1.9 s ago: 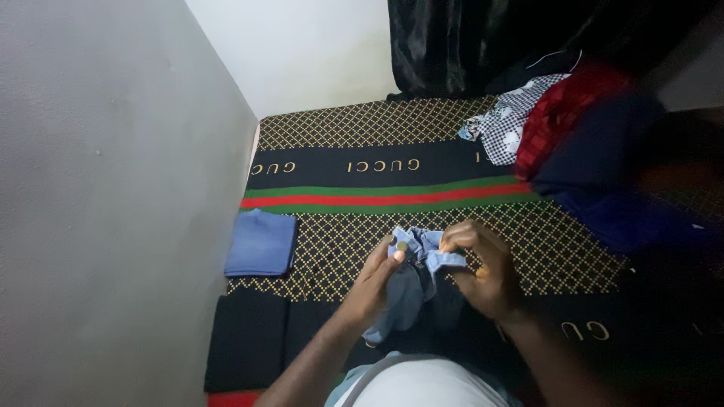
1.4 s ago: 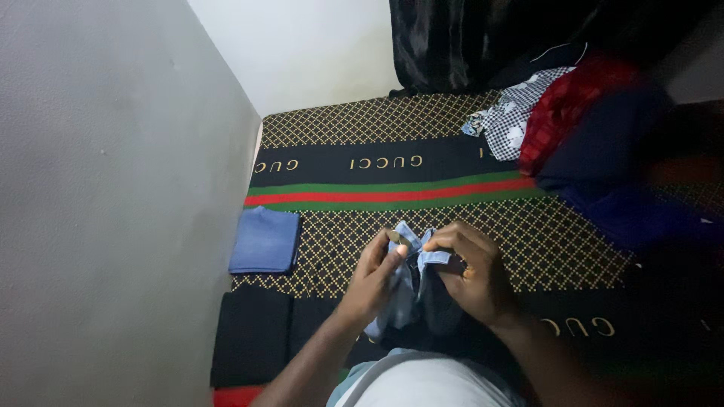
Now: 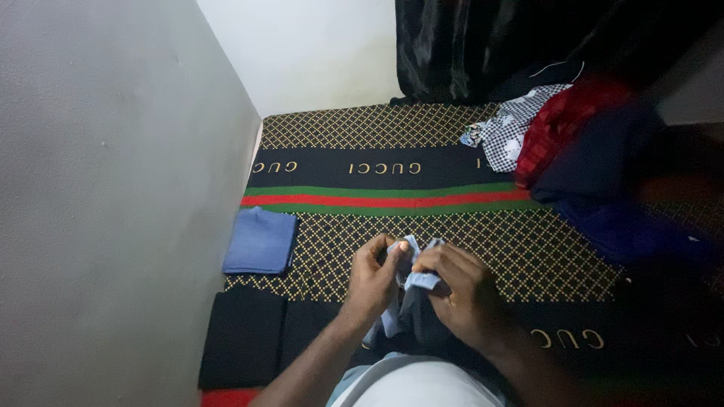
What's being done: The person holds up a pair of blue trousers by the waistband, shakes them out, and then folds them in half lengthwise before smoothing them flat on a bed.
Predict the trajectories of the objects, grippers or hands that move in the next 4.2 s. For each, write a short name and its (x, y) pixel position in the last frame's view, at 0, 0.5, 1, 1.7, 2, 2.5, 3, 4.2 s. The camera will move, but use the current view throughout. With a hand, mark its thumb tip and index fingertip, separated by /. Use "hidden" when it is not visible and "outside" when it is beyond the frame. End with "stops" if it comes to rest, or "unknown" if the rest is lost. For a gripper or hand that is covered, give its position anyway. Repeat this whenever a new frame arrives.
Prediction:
blue denim trousers: (412, 298) (414, 305) (418, 313) (415, 306) (415, 307) (420, 310) (414, 307) (402, 312)
left hand: (404, 245)/(407, 258) (409, 251)/(409, 268) (424, 280)/(418, 268) (409, 270)/(414, 278) (407, 265)/(412, 275) (419, 284)/(415, 281) (409, 262)/(409, 274) (408, 277)/(396, 274)
right hand: (422, 281)/(420, 267) (422, 280)/(417, 255) (428, 272)/(427, 253) (429, 273)/(427, 266) (425, 272)/(427, 263) (433, 275)/(428, 266) (430, 280)/(428, 269) (417, 287)/(419, 275)

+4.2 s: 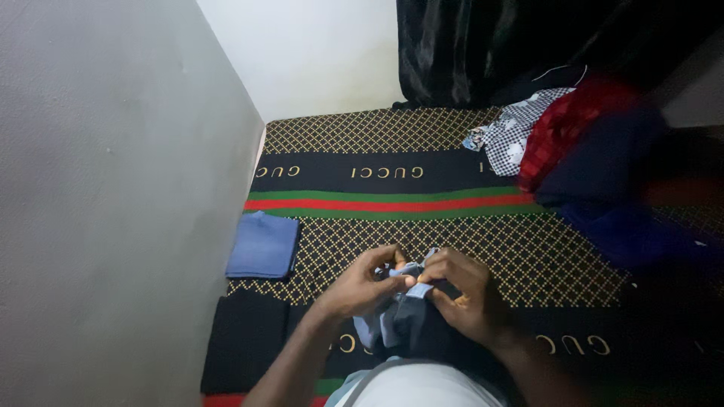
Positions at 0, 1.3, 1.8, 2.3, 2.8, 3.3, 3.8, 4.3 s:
blue denim trousers: (407, 315) (411, 317) (421, 322) (421, 319) (424, 319) (422, 306) (422, 306) (411, 299)
left hand: (413, 280)/(401, 277) (414, 272)/(409, 282) (434, 288)/(417, 276) (420, 285)/(422, 282) (433, 291)/(420, 292) (405, 287)/(393, 274) (366, 297)/(362, 284) (331, 266)/(330, 251)
right hand: (423, 291)/(424, 278) (431, 291)/(427, 278) (429, 285)/(428, 267) (431, 281)/(431, 276) (429, 277)/(434, 276) (446, 303)/(457, 288) (488, 296)/(493, 274) (502, 280)/(504, 262)

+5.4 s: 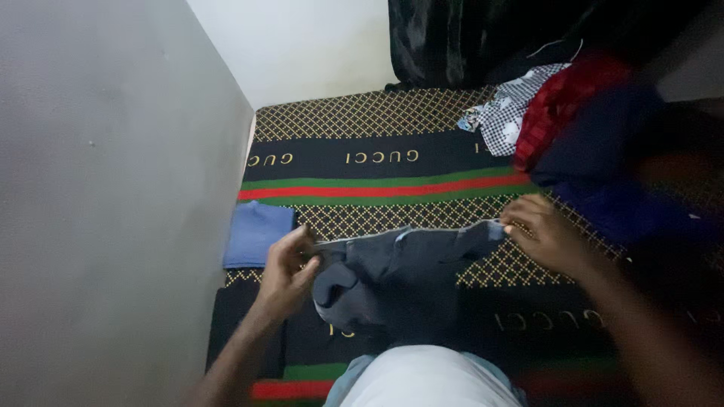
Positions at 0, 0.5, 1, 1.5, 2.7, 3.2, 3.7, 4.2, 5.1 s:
blue denim trousers: (402, 283) (399, 292) (392, 298) (377, 284) (390, 268) (392, 270) stops
left hand: (319, 258)/(318, 251) (376, 274)/(375, 263) (368, 286)/(369, 278) (305, 257)/(297, 250) (285, 220)/(279, 216) (290, 223)/(287, 200) (291, 226)/(291, 215) (286, 227)/(291, 199) (296, 235)/(292, 215)
right hand: (509, 233)/(503, 224) (446, 240)/(452, 235) (429, 257)/(426, 247) (484, 240)/(477, 236) (508, 211)/(515, 195) (508, 211)/(507, 203) (516, 213)/(520, 212) (520, 212)/(515, 213) (499, 222)/(499, 214)

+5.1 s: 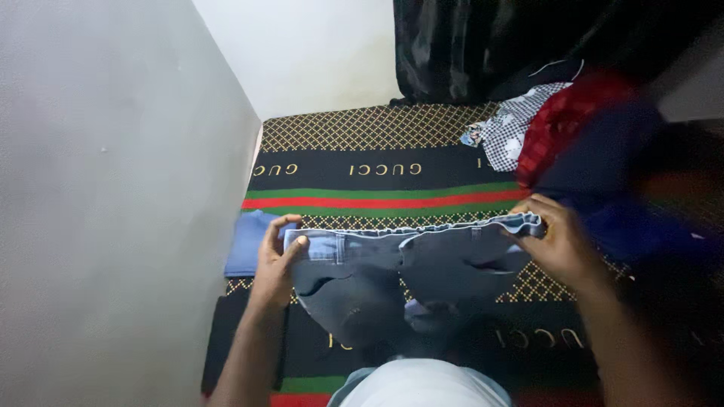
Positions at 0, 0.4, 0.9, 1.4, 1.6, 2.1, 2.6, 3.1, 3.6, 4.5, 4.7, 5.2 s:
blue denim trousers: (403, 283) (423, 289) (411, 276) (425, 308) (398, 277) (406, 274) (397, 263) (416, 287) (398, 267) (418, 301) (407, 265) (412, 278)
left hand: (307, 241)/(303, 221) (331, 280)/(331, 270) (305, 250)/(310, 245) (282, 274)/(289, 253) (287, 247)/(283, 220) (288, 247)/(291, 225) (283, 238)/(283, 216) (306, 249)/(307, 251) (302, 238)/(298, 225) (292, 258)/(297, 254) (299, 244)/(299, 237) (271, 255)/(271, 252)
right hand: (507, 233)/(507, 225) (521, 225)/(524, 218) (529, 219)/(529, 216) (532, 234)/(528, 212) (517, 227)/(513, 219) (527, 220)/(522, 221) (515, 214)/(510, 207) (539, 225)/(528, 229) (510, 208)/(509, 215) (529, 207)/(522, 211) (522, 212)/(518, 212) (551, 216)/(539, 214)

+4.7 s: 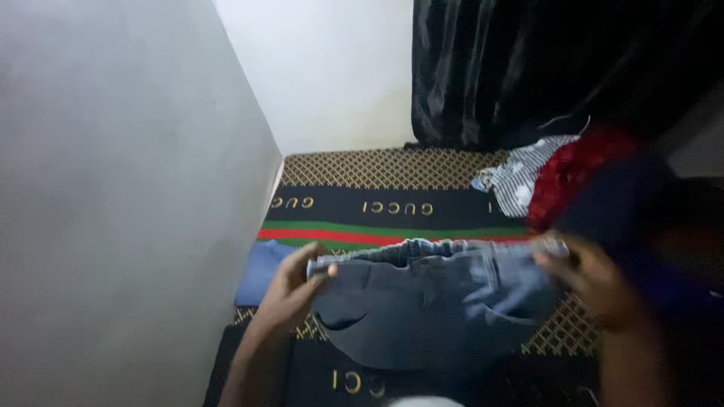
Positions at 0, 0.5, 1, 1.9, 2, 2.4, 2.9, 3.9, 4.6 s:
blue denim trousers: (428, 305) (434, 319) (433, 314) (433, 311) (429, 307) (430, 307) (440, 326) (426, 302) (435, 302)
left hand: (326, 274)/(326, 267) (304, 283)/(304, 280) (312, 280)/(307, 278) (314, 277)/(313, 270) (314, 278)/(310, 276) (322, 280)/(314, 277) (321, 297)/(317, 292) (324, 258)/(317, 260) (300, 275)/(300, 269)
right hand: (545, 264)/(541, 263) (575, 271)/(562, 267) (575, 267)/(562, 275) (558, 255)/(550, 255) (567, 263)/(555, 263) (551, 273)/(541, 274) (592, 267)/(569, 270) (547, 254)/(543, 252) (569, 249)/(569, 255)

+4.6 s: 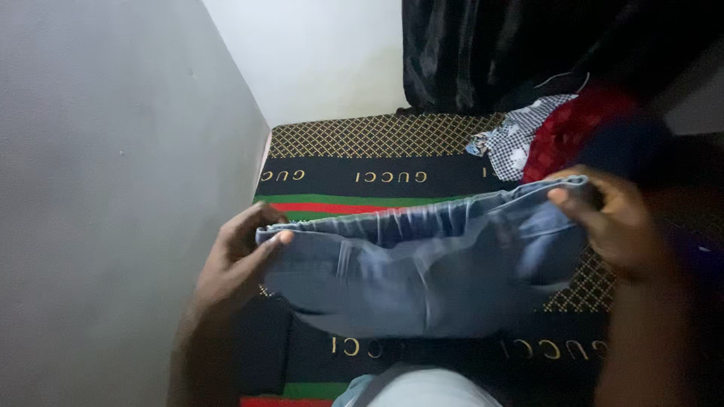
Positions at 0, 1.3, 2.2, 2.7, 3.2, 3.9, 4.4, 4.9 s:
blue denim trousers: (424, 271) (417, 277) (418, 269) (410, 266) (407, 274) (410, 280) (419, 285) (421, 269)
left hand: (280, 252)/(280, 246) (323, 245)/(317, 244) (351, 233)/(346, 236) (408, 254)/(394, 244) (408, 258)/(396, 243) (403, 263)/(390, 231) (417, 290)/(417, 247) (427, 288)/(423, 262)
right hand: (558, 210)/(558, 215) (526, 232)/(515, 235) (489, 213)/(490, 206) (429, 254)/(429, 230) (416, 260)/(419, 242) (424, 257)/(406, 253) (433, 238)/(403, 256) (432, 237)/(411, 250)

